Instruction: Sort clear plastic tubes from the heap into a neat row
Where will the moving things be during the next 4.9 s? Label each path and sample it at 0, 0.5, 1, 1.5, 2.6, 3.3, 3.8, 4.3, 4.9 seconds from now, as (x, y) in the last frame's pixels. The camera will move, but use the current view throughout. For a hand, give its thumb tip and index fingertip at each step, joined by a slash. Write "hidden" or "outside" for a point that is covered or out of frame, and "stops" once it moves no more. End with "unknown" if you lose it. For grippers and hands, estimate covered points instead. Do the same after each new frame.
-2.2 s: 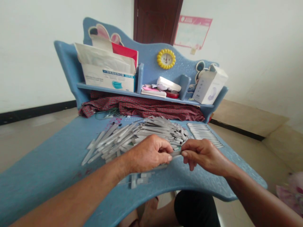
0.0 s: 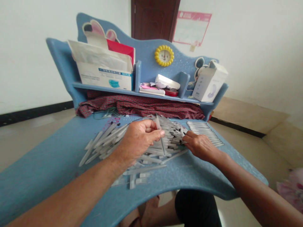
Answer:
clear plastic pen tube: (160, 136) (161, 132) (165, 138) (162, 137) (167, 145) (201, 121) (197, 121) (194, 122) hidden
clear pen cap: hidden (178, 158) (174, 160) (173, 152) (176, 166) hidden hidden hidden hidden
left hand: (165, 132)/(163, 134) (165, 128)/(163, 130) (169, 133)/(166, 135) (167, 138)/(165, 140) (171, 134)/(164, 143) (180, 145)/(170, 158) (177, 152)/(168, 162) (176, 153)/(168, 162) (168, 142)/(163, 151)
right hand: (188, 142)/(187, 144) (179, 162)/(177, 163) (173, 162)/(173, 165) (173, 156)/(172, 161) (178, 160)/(170, 153) (205, 124)/(202, 126) unknown

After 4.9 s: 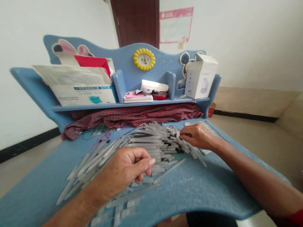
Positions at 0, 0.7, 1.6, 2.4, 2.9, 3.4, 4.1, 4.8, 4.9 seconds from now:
clear plastic pen tube: hidden hidden hidden (140, 149) (142, 154) (158, 161) (150, 165) stops
thin black pen refill: hidden hidden hidden (176, 132) (172, 138) (173, 149) hidden hidden hidden
left hand: (155, 161)/(150, 173) (154, 172)/(155, 178) (148, 156)/(152, 148) (142, 150)/(146, 150) (146, 154)/(150, 156) (162, 165)/(162, 163) (159, 157)/(159, 153) stops
right hand: (181, 136)/(182, 139) (183, 147)/(184, 151) (177, 142)/(176, 143) (194, 123)/(195, 130) (190, 128)/(193, 134) (175, 152)/(172, 149) (179, 149)/(177, 149) (182, 153)/(182, 156) (182, 152)/(181, 154)

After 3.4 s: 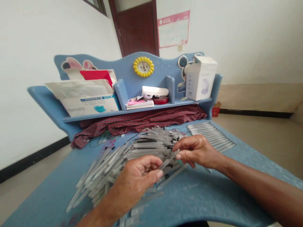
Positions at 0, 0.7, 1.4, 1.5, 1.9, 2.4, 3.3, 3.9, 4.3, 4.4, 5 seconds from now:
clear plastic pen tube: (160, 168) (151, 173) (151, 174) (152, 173) (155, 174) (164, 179) (161, 189) (162, 190) (160, 190) stops
small black end plug: hidden hidden hidden (180, 154) (183, 151) (177, 161) (175, 164) (178, 166) (178, 162) (178, 160) (176, 163)
left hand: (163, 172)/(164, 169) (160, 164)/(160, 160) (161, 166)/(161, 161) (160, 166)/(160, 161) (165, 171)/(165, 168) (171, 179)/(172, 178) (172, 181)/(172, 180) (175, 182)/(174, 179) (173, 180)/(173, 179) stops
right hand: (176, 158)/(174, 154) (183, 153)/(180, 153) (186, 157)/(185, 160) (185, 156)/(184, 159) (184, 153)/(183, 152) (178, 162)/(174, 162) (176, 167)/(176, 168) (179, 172)/(179, 171) (179, 166)/(177, 163) (179, 164)/(177, 162) (177, 168)/(176, 165)

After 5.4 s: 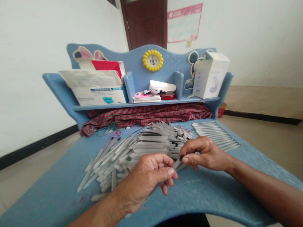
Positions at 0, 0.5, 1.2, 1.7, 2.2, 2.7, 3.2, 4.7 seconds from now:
clear plastic pen tube: (168, 173) (171, 172) (166, 169) (168, 169) (167, 168) (168, 164) (170, 162) (163, 156)
left hand: (177, 172)/(176, 169) (174, 175)/(175, 174) (171, 171)/(172, 175) (171, 171)/(173, 176) (171, 171)/(173, 174) (173, 169)/(174, 167) (166, 166)/(167, 168) (166, 158)/(160, 163)
right hand: (182, 163)/(183, 162) (181, 166)/(188, 170) (182, 165)/(181, 162) (180, 162)/(186, 168) (180, 167)/(183, 168) (181, 157)/(192, 168) (181, 157)/(193, 167) (195, 140)/(198, 143)

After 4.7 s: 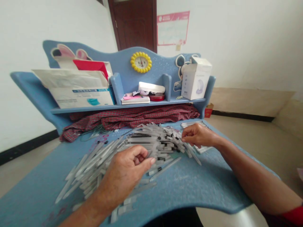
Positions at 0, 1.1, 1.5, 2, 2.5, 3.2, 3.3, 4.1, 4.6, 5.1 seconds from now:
clear plastic pen tube: (151, 158) (142, 152) (141, 148) (146, 154) (146, 153) (145, 152) (145, 152) (145, 153) (151, 162) (162, 157)
clear pen cap: hidden hidden (175, 159) (166, 168) (161, 167) (159, 164) (158, 164) (160, 163) (161, 182) (161, 174)
left hand: (154, 159)/(147, 165) (148, 149)/(146, 154) (144, 144)/(144, 147) (148, 148)/(147, 150) (147, 148)/(147, 150) (151, 151)/(149, 152) (151, 151)/(149, 152) (152, 151)/(151, 154) (156, 150)/(154, 159) (158, 154)/(160, 169)
right hand: (183, 140)/(185, 143) (196, 151)/(197, 155) (181, 163)/(184, 165) (173, 174)/(178, 175) (167, 173)/(166, 173) (159, 173)/(163, 174) (159, 172)/(163, 174) (160, 172)/(165, 172) (166, 166)/(158, 163) (168, 157)/(163, 155)

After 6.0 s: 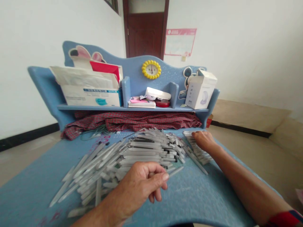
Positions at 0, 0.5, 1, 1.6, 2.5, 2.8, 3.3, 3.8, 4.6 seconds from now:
clear plastic pen tube: (197, 162) (197, 162) (199, 166) (197, 153) (163, 174) (160, 170) (157, 160) (143, 149) (147, 158)
thin black pen refill: hidden hidden hidden hidden hidden hidden hidden (177, 138) (172, 145)
left hand: (171, 175)/(169, 185) (169, 173)/(167, 182) (168, 176)/(167, 182) (169, 177)/(167, 182) (166, 170)/(162, 178) (164, 164)/(162, 173) (162, 166)/(158, 172) (142, 155)/(143, 157) (143, 163)/(144, 166)
right hand: (198, 137)/(195, 138) (188, 152)/(192, 152) (189, 154)/(190, 153) (189, 146)/(193, 151) (176, 145)/(176, 146) (175, 149)/(173, 150) (177, 151)/(176, 154) (188, 138)/(188, 139) (186, 143)/(183, 146)

